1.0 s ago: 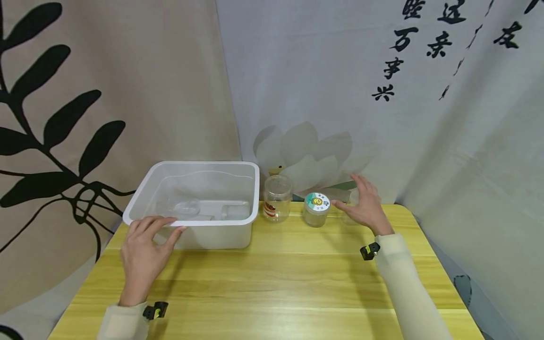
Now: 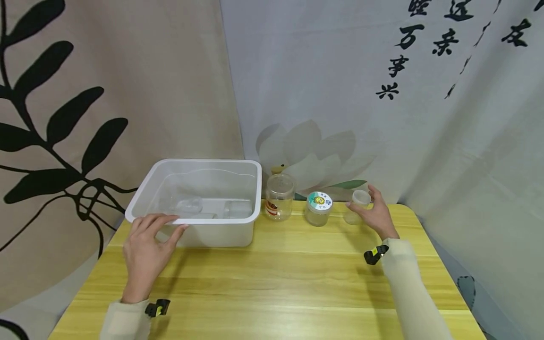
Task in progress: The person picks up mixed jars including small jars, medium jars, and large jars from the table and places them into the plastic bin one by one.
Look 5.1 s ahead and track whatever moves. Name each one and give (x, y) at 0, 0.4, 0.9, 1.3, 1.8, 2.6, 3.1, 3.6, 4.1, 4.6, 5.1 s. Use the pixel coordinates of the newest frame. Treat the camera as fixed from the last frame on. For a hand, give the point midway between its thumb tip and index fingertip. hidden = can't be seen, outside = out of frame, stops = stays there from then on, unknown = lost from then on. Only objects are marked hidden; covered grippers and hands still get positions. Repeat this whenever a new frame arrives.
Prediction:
small clear jar with white lid: (357, 207) (356, 206) (356, 205) (356, 206) (357, 205) (352, 200) (347, 195) (341, 192) (334, 189) (324, 185) (313, 183)
right hand: (355, 194) (353, 199) (353, 204) (352, 205) (352, 203) (348, 196) (342, 192) (337, 189) (329, 184) (320, 181) (308, 180)

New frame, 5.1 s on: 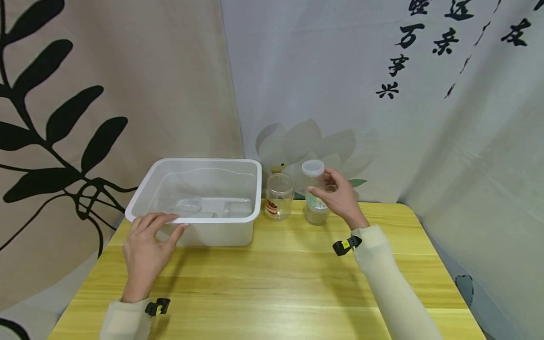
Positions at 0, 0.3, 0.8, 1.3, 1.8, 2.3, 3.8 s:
small clear jar with white lid: (313, 182) (306, 180) (287, 183) (276, 176) (262, 171) (248, 166) (201, 194)
right hand: (308, 179) (299, 178) (283, 180) (270, 174) (256, 168) (243, 165) (253, 172)

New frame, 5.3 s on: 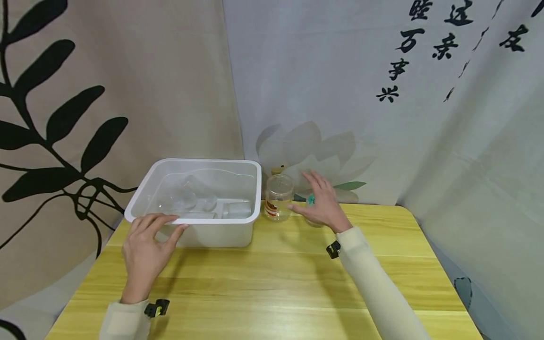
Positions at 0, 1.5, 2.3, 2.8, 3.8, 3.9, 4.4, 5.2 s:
medium clear jar with colorful lid: (315, 210) (315, 210) (318, 209) (318, 208) (318, 205) (317, 205) (314, 204) (307, 197)
right hand: (291, 189) (315, 197) (314, 206) (316, 207) (315, 204) (314, 203) (311, 202) (303, 195)

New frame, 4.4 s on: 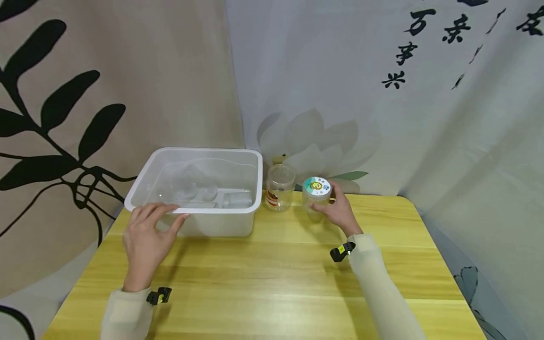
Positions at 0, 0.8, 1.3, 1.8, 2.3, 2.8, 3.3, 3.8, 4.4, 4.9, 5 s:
medium clear jar with colorful lid: (316, 195) (309, 188) (299, 180) (285, 173) (271, 167) (253, 163) (233, 164) (201, 191) stops
right hand: (312, 193) (305, 186) (295, 177) (281, 172) (265, 164) (249, 161) (231, 163) (229, 161) (248, 155) (264, 159) (266, 161)

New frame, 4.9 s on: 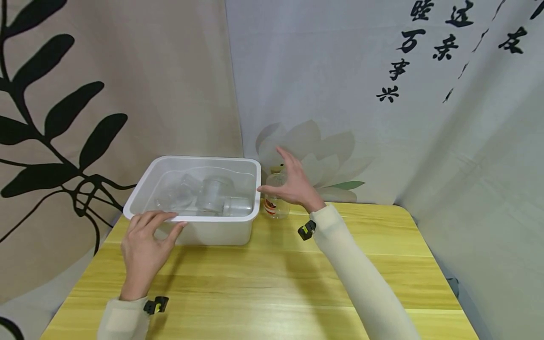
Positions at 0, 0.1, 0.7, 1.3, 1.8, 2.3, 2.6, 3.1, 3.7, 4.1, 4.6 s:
large clear jar with red label: (277, 197) (277, 197) (277, 197) (277, 197) (282, 197) (279, 196) (279, 196) (280, 196) (283, 192) (285, 189) (287, 184)
right hand: (263, 167) (265, 169) (276, 176) (280, 184) (279, 190) (275, 194) (276, 195) (277, 195) (281, 190) (284, 187) (285, 182)

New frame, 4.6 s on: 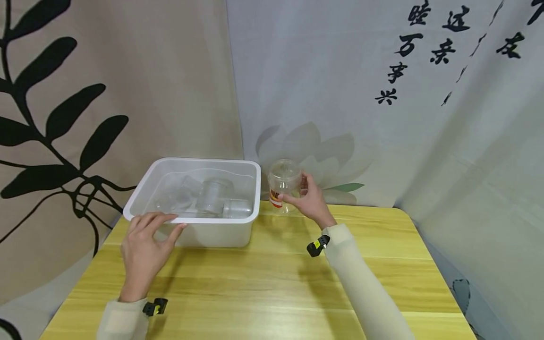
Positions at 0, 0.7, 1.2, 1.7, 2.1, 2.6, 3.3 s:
large clear jar with red label: (285, 186) (279, 176) (265, 171) (243, 169) (226, 175) (219, 200) (219, 200)
right hand: (284, 183) (278, 172) (264, 166) (243, 164) (224, 167) (208, 168) (235, 166)

